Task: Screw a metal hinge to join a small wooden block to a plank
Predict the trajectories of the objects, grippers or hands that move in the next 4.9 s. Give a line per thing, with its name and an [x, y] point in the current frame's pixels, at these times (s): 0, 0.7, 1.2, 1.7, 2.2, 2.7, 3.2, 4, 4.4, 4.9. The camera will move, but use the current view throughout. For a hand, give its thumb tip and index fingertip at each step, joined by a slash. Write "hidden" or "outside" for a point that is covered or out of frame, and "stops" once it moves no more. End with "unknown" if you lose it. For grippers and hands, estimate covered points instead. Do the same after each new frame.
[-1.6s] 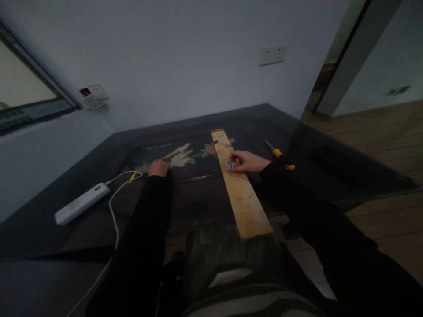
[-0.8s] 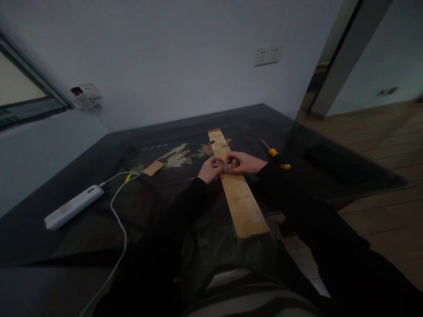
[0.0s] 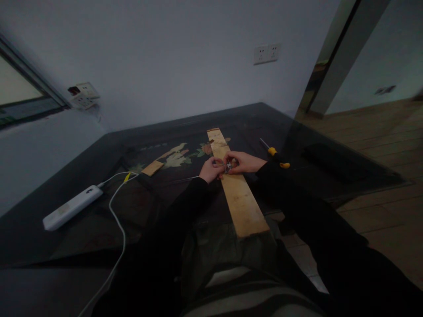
right hand: [229, 173]/[226, 165] [226, 167]/[225, 164] [227, 164]/[226, 164] [227, 165]/[225, 164] [227, 163]/[225, 163] [228, 152]/[229, 152] [225, 163]/[227, 163] [227, 176]/[226, 173] [225, 175]/[224, 171] [223, 170]/[223, 167]

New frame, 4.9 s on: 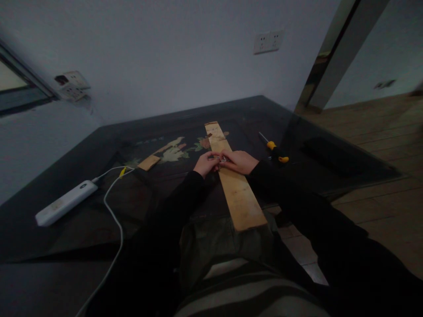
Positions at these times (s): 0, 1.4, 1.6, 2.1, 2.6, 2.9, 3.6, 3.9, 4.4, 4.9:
right hand: [221, 164]/[221, 161] [221, 163]/[221, 161] [220, 164]/[221, 162] [221, 163]/[221, 162] [220, 161]/[221, 160] [221, 162]/[221, 161] [222, 152]/[225, 152] [226, 150]/[226, 151] [225, 154]/[222, 156] [222, 162]/[228, 158]

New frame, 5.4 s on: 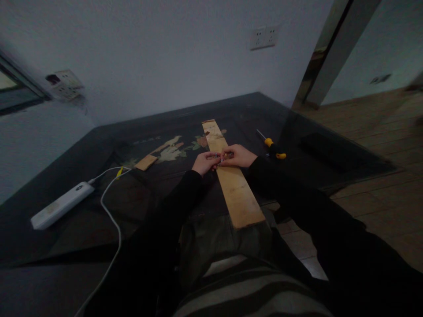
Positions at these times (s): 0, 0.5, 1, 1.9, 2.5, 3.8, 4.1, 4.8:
small metal hinge: [220, 160] [220, 160] [220, 160] [221, 162] [222, 163] [221, 161] [219, 159] [161, 158]
left hand: [224, 158]/[221, 157] [224, 157]/[221, 156] [223, 157]/[220, 156] [224, 161]/[221, 156] [226, 161]/[222, 157] [223, 158]/[216, 154] [221, 158]/[219, 154] [163, 158]/[161, 157]
right hand: [220, 165]/[223, 162] [220, 163]/[223, 160] [220, 162]/[223, 160] [217, 156]/[218, 155] [227, 136]/[229, 144] [220, 157]/[222, 156] [221, 145]/[228, 149] [222, 141]/[229, 148]

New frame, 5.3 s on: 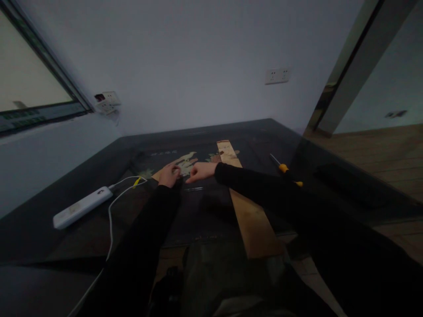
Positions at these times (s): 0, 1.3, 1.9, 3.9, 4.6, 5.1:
long wooden plank: [241, 195] [241, 195] [241, 195] [240, 186] [228, 184] [203, 179]
yellow and black screwdriver: [286, 171] [286, 171] [290, 168] [144, 178] [146, 179] [148, 179]
left hand: [179, 170]/[180, 170] [172, 171]/[173, 169] [222, 189]/[227, 187] [147, 182]/[147, 181] [148, 183]/[147, 179] [149, 182]/[149, 175]
right hand: [187, 183]/[197, 182] [179, 179]/[180, 172] [289, 178]/[286, 173] [245, 251]/[240, 229] [229, 239]/[221, 222] [202, 231]/[197, 212]

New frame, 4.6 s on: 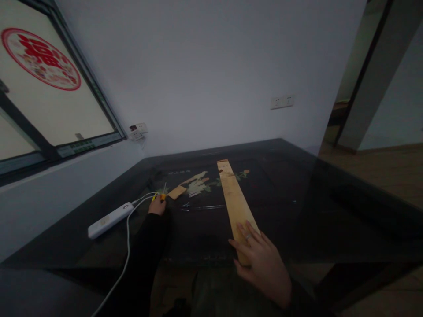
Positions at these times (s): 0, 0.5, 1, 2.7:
long wooden plank: [235, 203] [212, 198] [201, 197] [205, 194]
left hand: [164, 200]/[163, 196] [165, 199]/[165, 193] [171, 199]/[170, 193] [180, 195]/[184, 189]
right hand: [235, 261]/[228, 242] [209, 250]/[206, 230] [195, 249]/[193, 229] [199, 245]/[198, 221]

